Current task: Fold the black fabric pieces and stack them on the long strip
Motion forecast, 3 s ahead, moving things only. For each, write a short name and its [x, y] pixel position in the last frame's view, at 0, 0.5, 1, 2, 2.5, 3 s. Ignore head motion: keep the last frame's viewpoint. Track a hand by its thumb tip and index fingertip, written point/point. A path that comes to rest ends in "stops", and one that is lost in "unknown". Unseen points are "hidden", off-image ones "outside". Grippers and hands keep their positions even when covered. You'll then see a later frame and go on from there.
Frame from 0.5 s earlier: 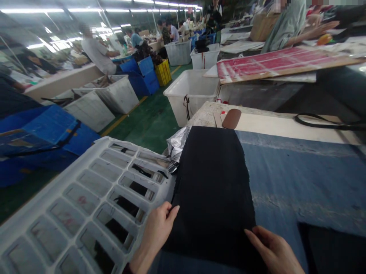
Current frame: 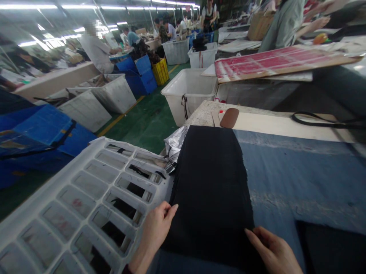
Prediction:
black fabric piece: [208, 227] [210, 230] [208, 231] [217, 233] [218, 225] [218, 225]
black fabric piece: [337, 250] [337, 250] [337, 250] [337, 250] [337, 250] outside
left hand: [176, 204]/[172, 216] [177, 205]/[172, 218] [177, 205]/[171, 218] [189, 218]/[189, 208] unknown

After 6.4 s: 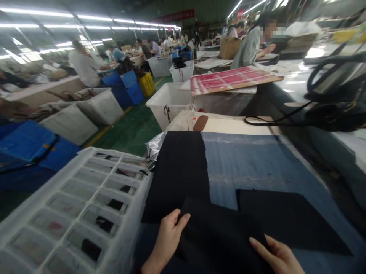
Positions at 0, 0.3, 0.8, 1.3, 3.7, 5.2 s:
black fabric piece: [220, 240] [181, 217] [172, 198] [172, 199] [175, 195] [175, 195]
left hand: [189, 214]/[183, 226] [159, 203]/[154, 213] [154, 194]/[151, 203] [154, 194]/[151, 203] [170, 208]/[172, 200] [248, 218]/[246, 216]
right hand: [251, 240]/[243, 242] [210, 209]/[206, 215] [201, 199]/[209, 208] [201, 199]/[208, 208] [223, 205]/[224, 206] unknown

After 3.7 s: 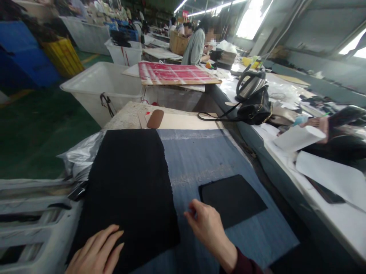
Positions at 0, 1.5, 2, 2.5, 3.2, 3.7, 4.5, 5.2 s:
black fabric piece: [234, 199] hidden [201, 239] [188, 232] [141, 241] [142, 237] [135, 242] [131, 245]
left hand: [119, 249]/[122, 234] [213, 217]/[211, 214] [199, 239]/[205, 242] [151, 237]/[152, 244] [77, 248]/outside [80, 240]/[75, 256] [84, 240]/[75, 259] [82, 239]/[74, 238]

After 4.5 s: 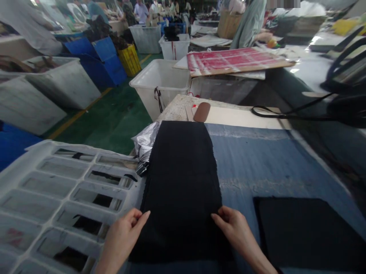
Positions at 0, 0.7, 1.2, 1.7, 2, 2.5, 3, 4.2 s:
black fabric piece: [306, 232] [306, 232] [306, 232] [306, 232] [306, 232] [306, 232] [306, 232] [315, 231]
left hand: [148, 213]/[142, 224] [148, 212]/[141, 208] [148, 214]/[151, 210] [147, 213]/[151, 210] [146, 213]/[151, 211] [145, 214]/[151, 210] [143, 215]/[150, 212] [205, 251]/[206, 238]
right hand: [212, 213]/[219, 223] [214, 215]/[218, 218] [216, 202]/[215, 199] [212, 200]/[212, 199] [212, 202]/[216, 207] [211, 202]/[215, 207] [212, 202]/[215, 196] [288, 237]/[283, 238]

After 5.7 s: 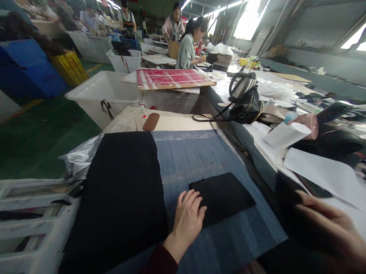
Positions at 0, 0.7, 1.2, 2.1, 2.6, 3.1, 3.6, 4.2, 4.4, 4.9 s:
black fabric piece: [303, 217] [201, 247] [132, 250] [110, 230] [112, 231] [115, 232] [115, 231] [116, 230] [117, 230] [119, 227]
left hand: [205, 206]/[206, 199] [181, 248]/[193, 231] [112, 248]/[121, 239] [77, 229]/[68, 248] [81, 228]/[74, 246] [84, 228]/[75, 246] [82, 227]/[73, 245] [80, 227]/[70, 246] [80, 226]/[71, 245] [104, 237]/[110, 225]
right hand: [274, 210]/[272, 207] [212, 226]/[204, 226] unknown

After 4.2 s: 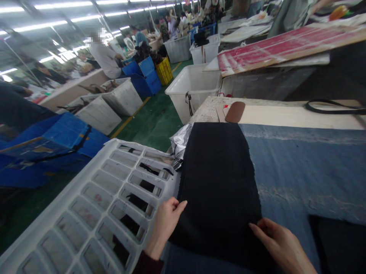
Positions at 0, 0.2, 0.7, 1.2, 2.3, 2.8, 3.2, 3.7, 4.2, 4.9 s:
black fabric piece: [343, 247] [343, 247] [343, 247] outside hidden outside [241, 265] [218, 232] stops
left hand: [185, 201]/[180, 212] [185, 200]/[180, 211] [205, 224]/[208, 215] [223, 236]/[222, 226] outside outside [199, 232]/[200, 232] [186, 210]/[183, 219] [183, 207]/[179, 216] [185, 208]/[179, 217]
right hand: [250, 224]/[256, 238] [250, 224]/[256, 237] [255, 226]/[256, 232] [356, 267]/[351, 267] unknown

